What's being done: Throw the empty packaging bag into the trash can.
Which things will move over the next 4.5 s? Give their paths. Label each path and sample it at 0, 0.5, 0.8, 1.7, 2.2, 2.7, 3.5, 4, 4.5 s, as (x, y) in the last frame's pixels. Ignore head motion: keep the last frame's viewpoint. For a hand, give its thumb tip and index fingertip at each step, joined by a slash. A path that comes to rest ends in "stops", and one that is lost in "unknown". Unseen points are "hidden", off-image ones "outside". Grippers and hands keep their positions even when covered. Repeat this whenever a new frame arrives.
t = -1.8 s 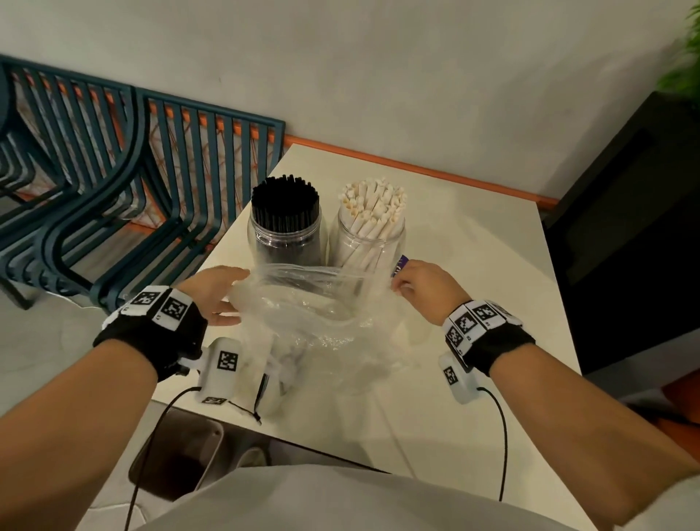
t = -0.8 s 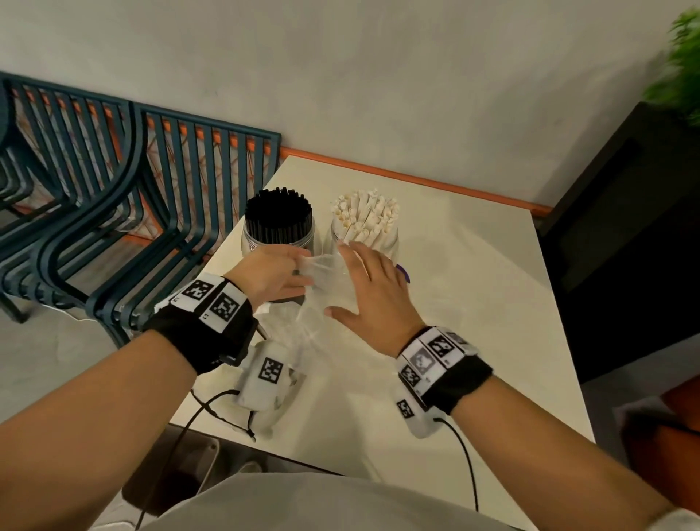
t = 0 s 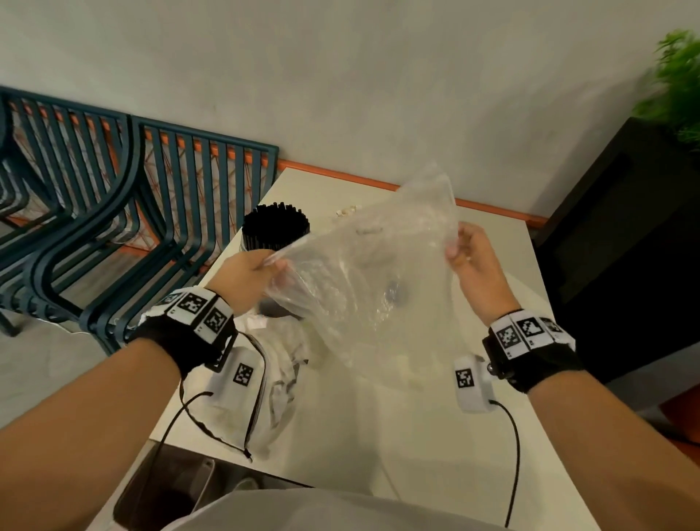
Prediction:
clear plastic bag: (377, 285) (384, 237) (399, 196) (356, 239) (360, 234) (357, 269) (349, 254) (348, 256) (359, 246)
left hand: (281, 259)/(286, 278) (258, 201)/(253, 201) (329, 289)/(325, 265) (272, 256)/(273, 215) (293, 259)/(293, 209) (314, 219)/(336, 196) (329, 217)/(334, 218) (326, 238)/(327, 238) (357, 257)/(347, 219)
right hand: (438, 243)/(446, 230) (453, 258)/(447, 262) (440, 253)/(429, 258) (407, 271)/(417, 227) (423, 229)/(429, 226) (359, 303)/(400, 194) (340, 282)/(369, 208) (367, 284)/(369, 245) (369, 260)/(365, 225)

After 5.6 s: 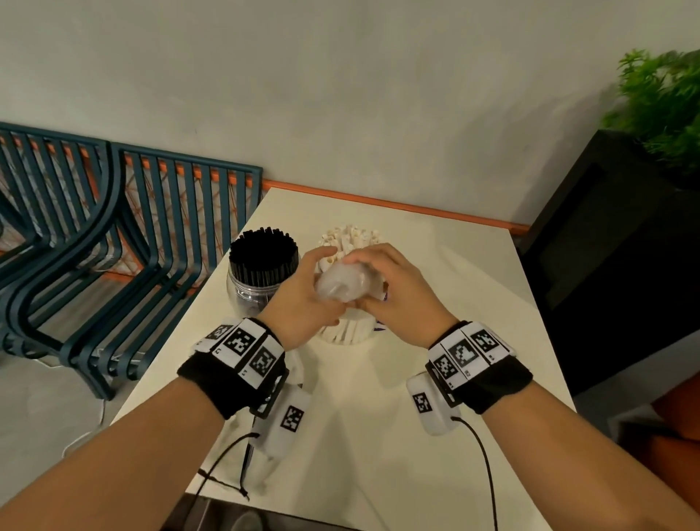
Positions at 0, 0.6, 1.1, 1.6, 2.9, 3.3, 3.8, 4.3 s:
clear plastic bag: (348, 281) (315, 352) outside hidden hidden hidden hidden hidden
frosted bag with black zipper: (260, 427) (260, 427) (260, 427) (260, 427) (260, 427) (242, 408) (302, 430) (296, 447)
left hand: (345, 305)/(339, 249) (306, 333)/(343, 324) outside/(266, 490) unknown
right hand: (350, 299)/(344, 259) (337, 354)/(332, 348) outside unknown

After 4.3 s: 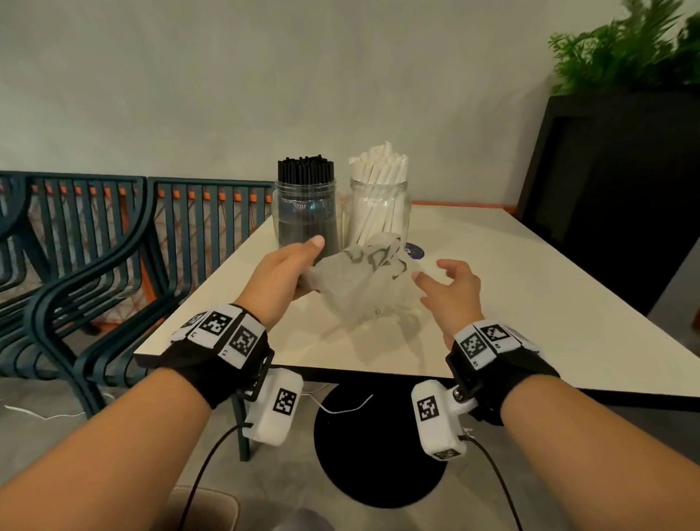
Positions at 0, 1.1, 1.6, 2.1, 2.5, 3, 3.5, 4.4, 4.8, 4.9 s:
frosted bag with black zipper: (361, 276) (351, 284) (340, 299) (360, 259) (353, 299) (333, 325) (344, 296) (334, 301) (327, 301) (337, 302)
left hand: (321, 245)/(314, 269) (287, 305)/(277, 274) (339, 284)/(319, 270) (277, 246)/(275, 263) (309, 291)/(306, 250) (341, 373)/(311, 308) (345, 268)/(367, 272) (333, 294)/(363, 296) (342, 303)/(365, 294) (345, 304)/(369, 299)
right hand: (412, 272)/(430, 262) (433, 296)/(441, 258) (379, 274)/(383, 276) (461, 271)/(474, 277) (404, 289)/(410, 237) (395, 348)/(396, 324) (340, 317)/(332, 308) (361, 292)/(358, 292) (343, 386)/(338, 328) (359, 357)/(353, 336)

